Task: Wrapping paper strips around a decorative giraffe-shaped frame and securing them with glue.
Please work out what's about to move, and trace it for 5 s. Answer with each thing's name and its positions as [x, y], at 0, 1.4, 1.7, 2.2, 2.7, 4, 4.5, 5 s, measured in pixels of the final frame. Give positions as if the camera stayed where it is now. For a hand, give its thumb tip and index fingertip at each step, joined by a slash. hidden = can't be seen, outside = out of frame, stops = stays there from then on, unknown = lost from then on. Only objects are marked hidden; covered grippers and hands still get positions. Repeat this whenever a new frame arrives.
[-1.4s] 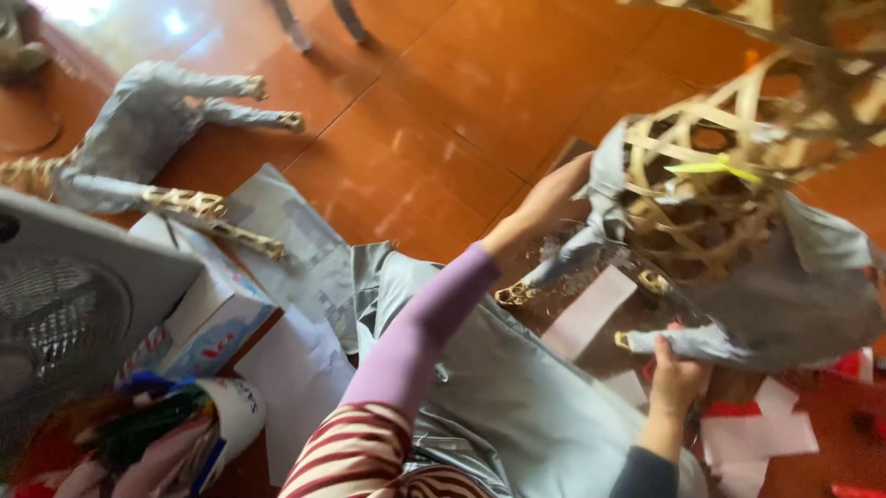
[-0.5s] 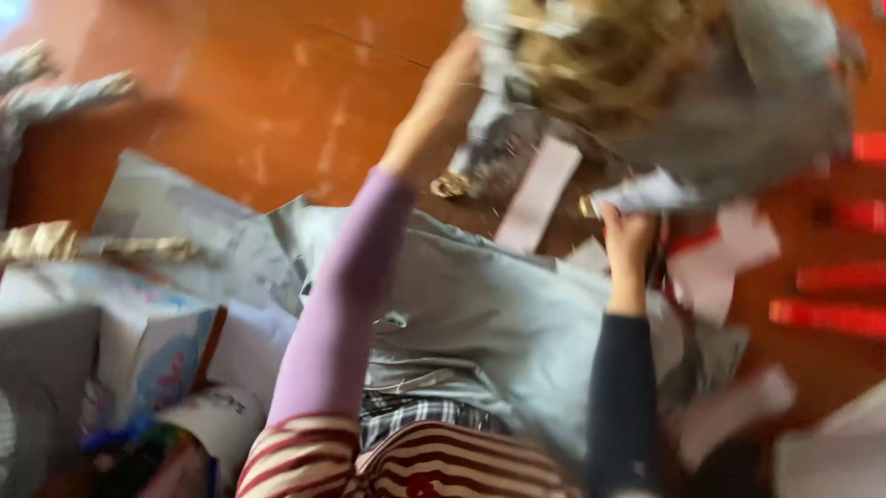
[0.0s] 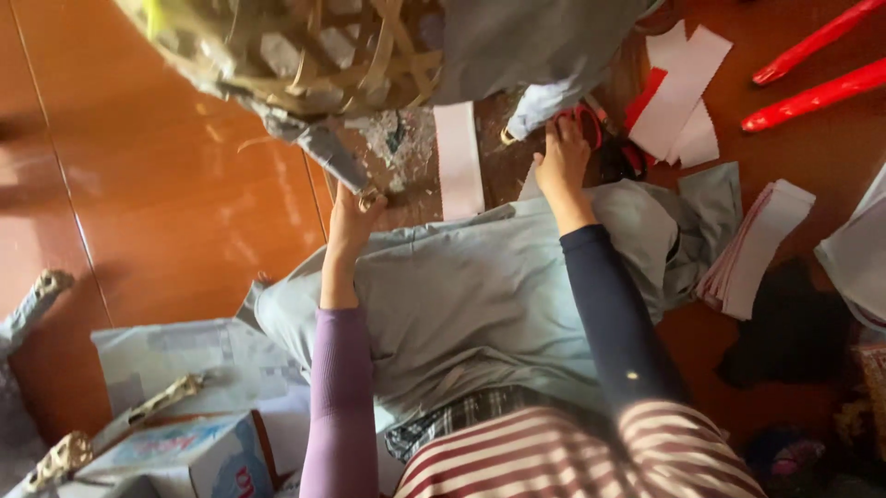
woven bamboo giraffe frame partly covered in grey paper: [436, 48] [441, 57] [459, 47] [447, 5] [460, 8] [459, 52] [385, 57] [281, 254]
left hand: [384, 197]/[360, 164] [389, 204]/[384, 196] [391, 206]/[385, 195] [390, 205]/[375, 187] [389, 207]/[377, 191] [387, 207]/[365, 183] [256, 214]/[225, 194] [303, 405]/[284, 396]
right hand: [536, 154]/[549, 115] [538, 67]/[544, 45] [543, 82]/[541, 68] [516, 104]/[555, 68] [523, 111]/[579, 80] [523, 150]/[540, 114] [460, 162]/[456, 138] [402, 212]/[387, 210]

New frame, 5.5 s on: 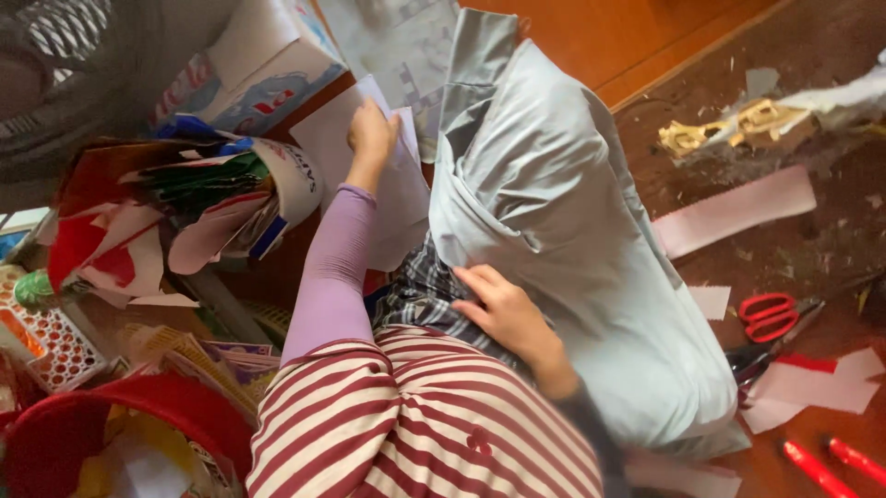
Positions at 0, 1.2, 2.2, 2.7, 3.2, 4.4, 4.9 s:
woven bamboo giraffe frame partly covered in grey paper: [803, 111] [803, 111] outside outside outside outside outside
white paper sheet: [371, 173] [652, 276] [781, 315] [718, 320] [744, 279] [688, 273] [726, 273]
left hand: [397, 113]/[375, 110] [675, 216]/[669, 217] outside [844, 198]/[853, 186] [853, 209]/[841, 182] [830, 219]/[776, 198] [807, 231]/[834, 190]
right hand: [456, 307]/[454, 270] [640, 310]/[637, 291] [743, 370]/[756, 351] [695, 365]/[702, 347] [693, 316]/[703, 296] [789, 247]/[847, 249] [769, 247]/[778, 238]

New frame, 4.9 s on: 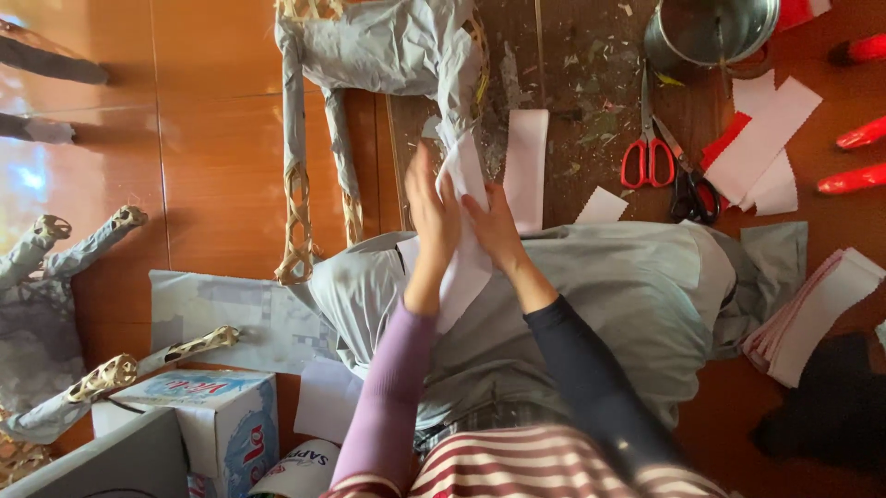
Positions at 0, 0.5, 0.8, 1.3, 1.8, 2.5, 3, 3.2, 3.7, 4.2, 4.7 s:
woven bamboo giraffe frame partly covered in grey paper: [381, 48] [373, 56] [380, 75] [389, 84] [383, 73] [375, 77] [374, 82] [374, 84] [371, 83] [370, 83] [384, 84]
white paper sheet: [464, 235] [467, 187] [478, 207] [475, 207] [486, 222] [470, 207] [469, 206] [469, 204] [461, 186] [451, 166] [463, 218]
left hand: [453, 176]/[432, 153] [473, 201]/[460, 173] [479, 196]/[481, 182] [465, 184]/[479, 186] [472, 195]/[483, 193] [478, 216]/[482, 204] [480, 219]/[482, 204] [477, 217]/[484, 208] [468, 200]/[476, 193] [458, 217]/[475, 196] [474, 209]/[482, 203]
right hand: [465, 196]/[476, 180] [487, 189]/[485, 196] [529, 198]/[518, 179] [488, 255]/[478, 240] [487, 249]/[492, 229] [487, 264]/[470, 252] [487, 271]/[474, 253] [472, 269]/[463, 250] [470, 235]/[466, 224] [439, 199]/[463, 193] [416, 197]/[403, 133]

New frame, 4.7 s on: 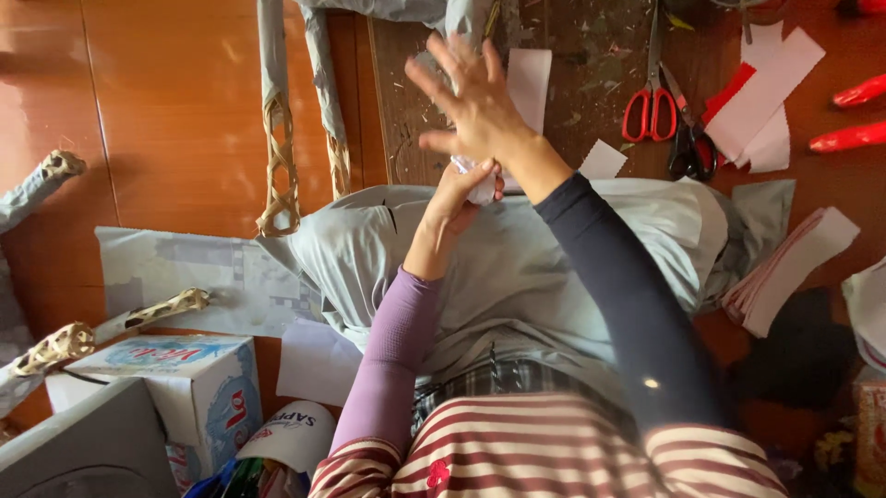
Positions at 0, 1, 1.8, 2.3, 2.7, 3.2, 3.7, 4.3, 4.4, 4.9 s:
woven bamboo giraffe frame partly covered in grey paper: [388, 10] outside outside outside stops
white paper sheet: [473, 173] [469, 134] [477, 134] [497, 158] stops
black paper square: hidden hidden hidden outside [744, 376] [749, 369] [636, 296] [545, 247] [554, 240] [599, 193]
left hand: [487, 163]/[493, 156] [455, 138]/[481, 151] [448, 128]/[460, 122] [479, 223]/[488, 237] [564, 359]/[571, 353] [546, 294]/[551, 287] [580, 315]/[603, 271] [509, 259]/[508, 241] [509, 262]/[505, 248] [539, 263]/[524, 228]
right hand: [421, 149]/[411, 71] [477, 212]/[480, 135] [561, 247]/[571, 226] [864, 310]/[875, 296] [712, 374]/[716, 372] [713, 372]/[718, 380] [606, 311]/[615, 312] [580, 244]/[575, 244] [591, 233]/[580, 226] [586, 244]/[588, 231]

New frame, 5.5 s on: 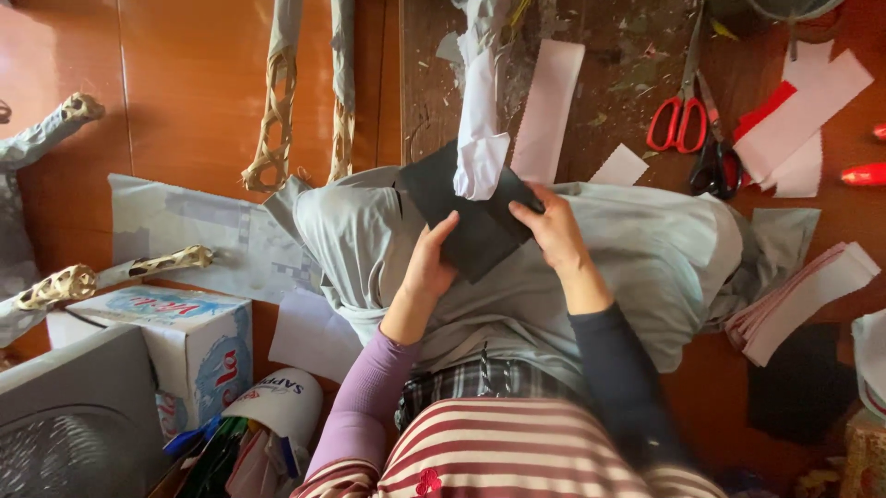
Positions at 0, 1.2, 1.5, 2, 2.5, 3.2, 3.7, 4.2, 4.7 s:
woven bamboo giraffe frame partly covered in grey paper: [480, 25] outside outside [477, 4] [482, 13] [472, 19] [473, 23] [474, 25] [476, 31]
white paper sheet: [479, 136] [479, 98] [482, 94] [475, 89] stops
black paper square: [471, 219] [468, 169] [466, 161] [490, 169] [498, 171] [491, 172] [475, 164] [473, 160] [466, 170]
left hand: [451, 215]/[460, 206] [470, 176]/[476, 168] [474, 164]/[475, 155] [471, 141]/[462, 128] [497, 150]/[483, 112] [496, 152]/[486, 116] [494, 149]/[486, 110] [498, 153]/[487, 113] [487, 140]/[502, 142]
right hand: [513, 205]/[512, 185] [492, 155]/[502, 151] [492, 134]/[510, 125] [477, 133]/[480, 101] [505, 144]/[509, 103] [505, 181]/[510, 177] [496, 154]/[501, 156] [504, 159]/[519, 139] [483, 148]/[490, 143]

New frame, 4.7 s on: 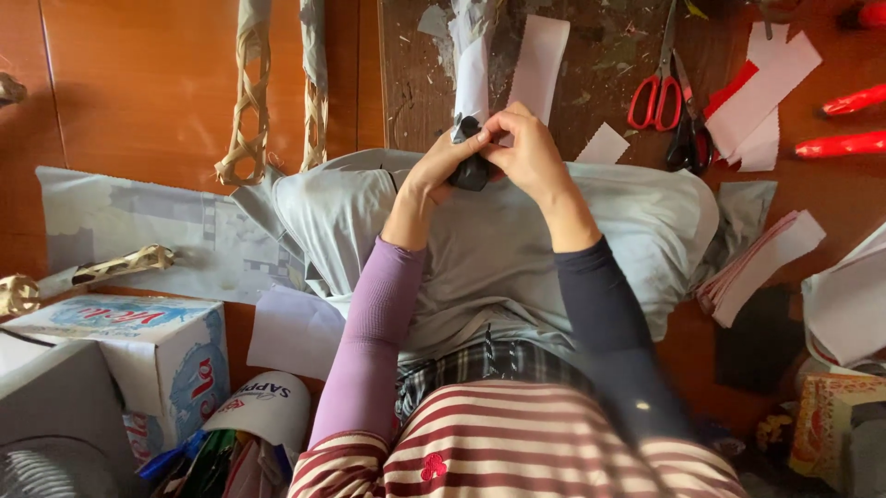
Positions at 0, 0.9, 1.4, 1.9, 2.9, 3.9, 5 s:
woven bamboo giraffe frame partly covered in grey paper: [471, 17] [475, 11] [474, 8] outside outside outside [466, 26]
white paper sheet: [471, 83] [470, 78] [469, 78] [469, 79] [470, 95] [457, 100] [457, 101]
black paper square: [469, 163] [469, 159] [466, 162] [454, 174] [462, 169] [453, 175] [455, 173]
long pink paper strip with red backing: [539, 66] [539, 66] [539, 66] [539, 66] [618, 56] [629, 293] [636, 276]
left hand: [484, 131]/[494, 132] [484, 132]/[489, 142] [479, 130]/[491, 123] [477, 133]/[490, 130] [479, 139]/[490, 131] [469, 148]/[480, 137] [470, 147]/[479, 136]
right hand: [480, 140]/[487, 134] [475, 194]/[485, 99] [472, 182]/[468, 109] [451, 165]/[467, 112] [671, 60]/[658, 42] [603, 319]/[597, 313] [549, 240]/[554, 217]

